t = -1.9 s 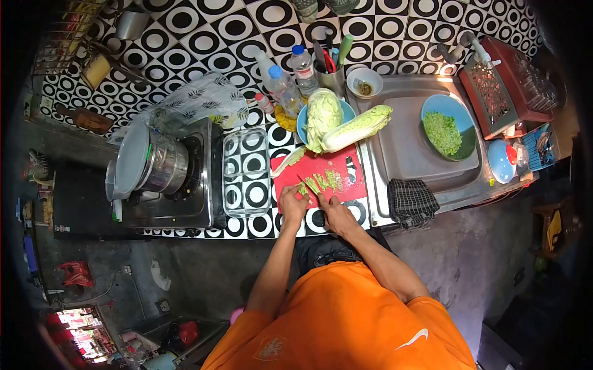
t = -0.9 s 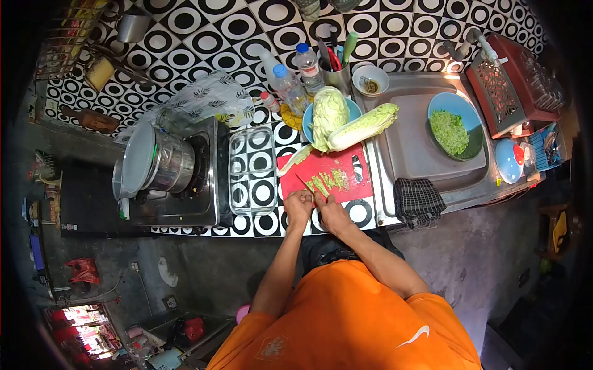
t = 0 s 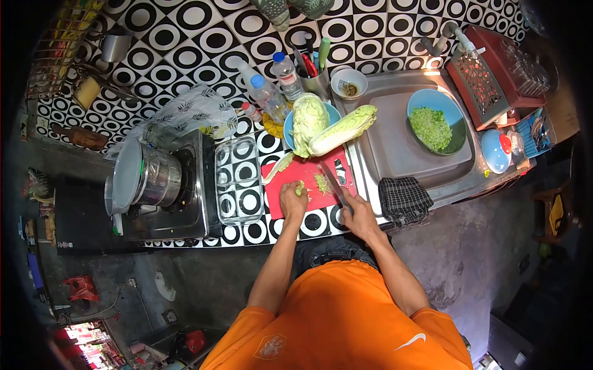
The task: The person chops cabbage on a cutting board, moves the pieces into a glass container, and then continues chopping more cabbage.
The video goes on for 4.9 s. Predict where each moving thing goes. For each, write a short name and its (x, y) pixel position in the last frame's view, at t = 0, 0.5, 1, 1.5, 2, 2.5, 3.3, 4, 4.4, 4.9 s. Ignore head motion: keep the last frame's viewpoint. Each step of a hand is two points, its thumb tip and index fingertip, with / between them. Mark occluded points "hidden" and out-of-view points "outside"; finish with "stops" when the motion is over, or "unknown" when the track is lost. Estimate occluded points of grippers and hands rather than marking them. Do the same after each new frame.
kitchen knife: (336, 187) (317, 204) (318, 206) (312, 189) (318, 176) (312, 178) (314, 175) (311, 180) stops
loose cabbage leaf: (279, 166) (279, 166) (279, 166) (279, 166) (286, 165) (232, 167) (227, 162) (231, 163) stops
bunch of cabbage strips: (299, 189) (284, 192) (284, 194) (286, 199) stops
left hand: (304, 190)/(298, 183) (281, 192)/(275, 187) (287, 203)/(287, 197) (288, 184)/(283, 176) (279, 178)/(278, 170) (238, 177)/(240, 178) (241, 169)/(231, 163) (247, 168)/(241, 162) (258, 182)/(251, 176) (257, 175)/(254, 177)
right hand: (347, 209)/(344, 186) (336, 224)/(326, 204) (337, 225)/(326, 205) (332, 209)/(322, 189) (332, 194)/(325, 173) (329, 195)/(322, 176) (329, 194)/(322, 175) (326, 197)/(319, 177) stops

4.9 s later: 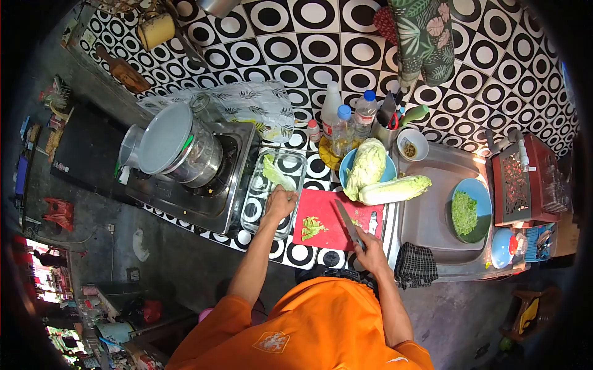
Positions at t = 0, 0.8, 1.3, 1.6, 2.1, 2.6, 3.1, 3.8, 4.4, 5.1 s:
kitchen knife: (349, 226) (353, 224) (350, 223) (351, 224) (349, 224) (347, 224) (344, 230) (345, 246) (334, 250) (343, 239)
loose cabbage leaf: (277, 175) (277, 174) (263, 177) (259, 173) (262, 173) (258, 210) (267, 213) stops
left hand: (297, 196)/(292, 195) (274, 182)/(277, 185) (243, 185)/(247, 187) (244, 184)/(246, 189) (253, 181)/(252, 187) (260, 227)/(261, 228) (281, 234)/(272, 235) (315, 242)/(316, 230) (315, 229)/(314, 223) (314, 227)/(312, 223)
right hand: (357, 245)/(359, 226) (359, 244)/(360, 224) (359, 244)/(359, 226) (359, 244)/(359, 225) (358, 244)/(357, 225) (355, 244)/(356, 226) (355, 249)/(353, 230) (354, 266)/(354, 247) (346, 275)/(343, 256) (346, 264)/(347, 244)

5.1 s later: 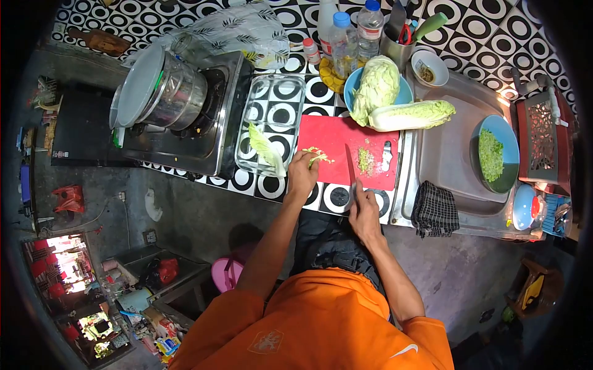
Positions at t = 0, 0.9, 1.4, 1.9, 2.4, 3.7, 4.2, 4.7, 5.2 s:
kitchen knife: (352, 173) (353, 164) (344, 171) (338, 173) (345, 170) (330, 181) (323, 174) (332, 171) (341, 166)
bunch of cabbage strips: (317, 155) (316, 155) (316, 155) (317, 155) (316, 155) (316, 160) (318, 139) stops
thin cabbage stem piece: hidden hidden hidden hidden hidden hidden (299, 176) (310, 164) (322, 175)
left hand: (318, 160)/(315, 155) (316, 159)/(314, 155) (316, 159)/(314, 155) (317, 160)/(315, 156) (316, 161)/(316, 154) (310, 159)/(310, 153) (292, 169)/(293, 165) (312, 168)/(310, 162) (317, 177)/(319, 170)
right hand: (356, 204)/(357, 180) (354, 200)/(357, 173) (353, 206)/(352, 178) (348, 205)/(347, 179) (353, 202)/(353, 178) (347, 210)/(341, 187) (345, 202)/(335, 181) (351, 198)/(343, 176) (351, 195)/(352, 172)

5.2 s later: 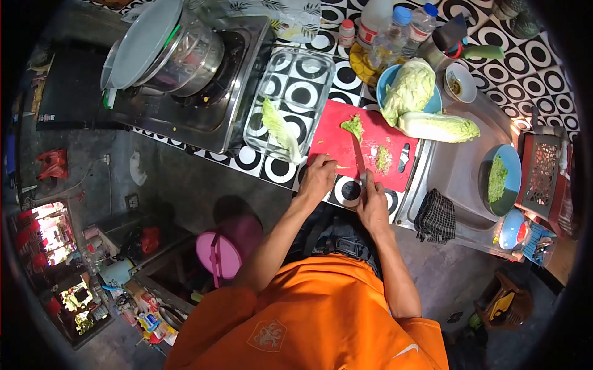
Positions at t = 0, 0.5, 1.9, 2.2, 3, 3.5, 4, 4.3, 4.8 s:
thin cabbage stem piece: (339, 167) (341, 162) (348, 160) (349, 161) hidden hidden (356, 157) (354, 158) (351, 161)
left hand: (333, 169)/(336, 161) (336, 164)/(337, 158) (342, 163)/(345, 160) (342, 163)/(345, 159) (345, 161)/(350, 156) (352, 160)/(352, 157) stops
right hand: (366, 193)/(371, 170) (364, 199)/(367, 175) (356, 191)/(363, 193) (357, 191)/(368, 188) (357, 186)/(367, 187) (350, 188)/(363, 185) (356, 195)/(368, 188) (351, 200)/(365, 191) (361, 192)/(367, 188)

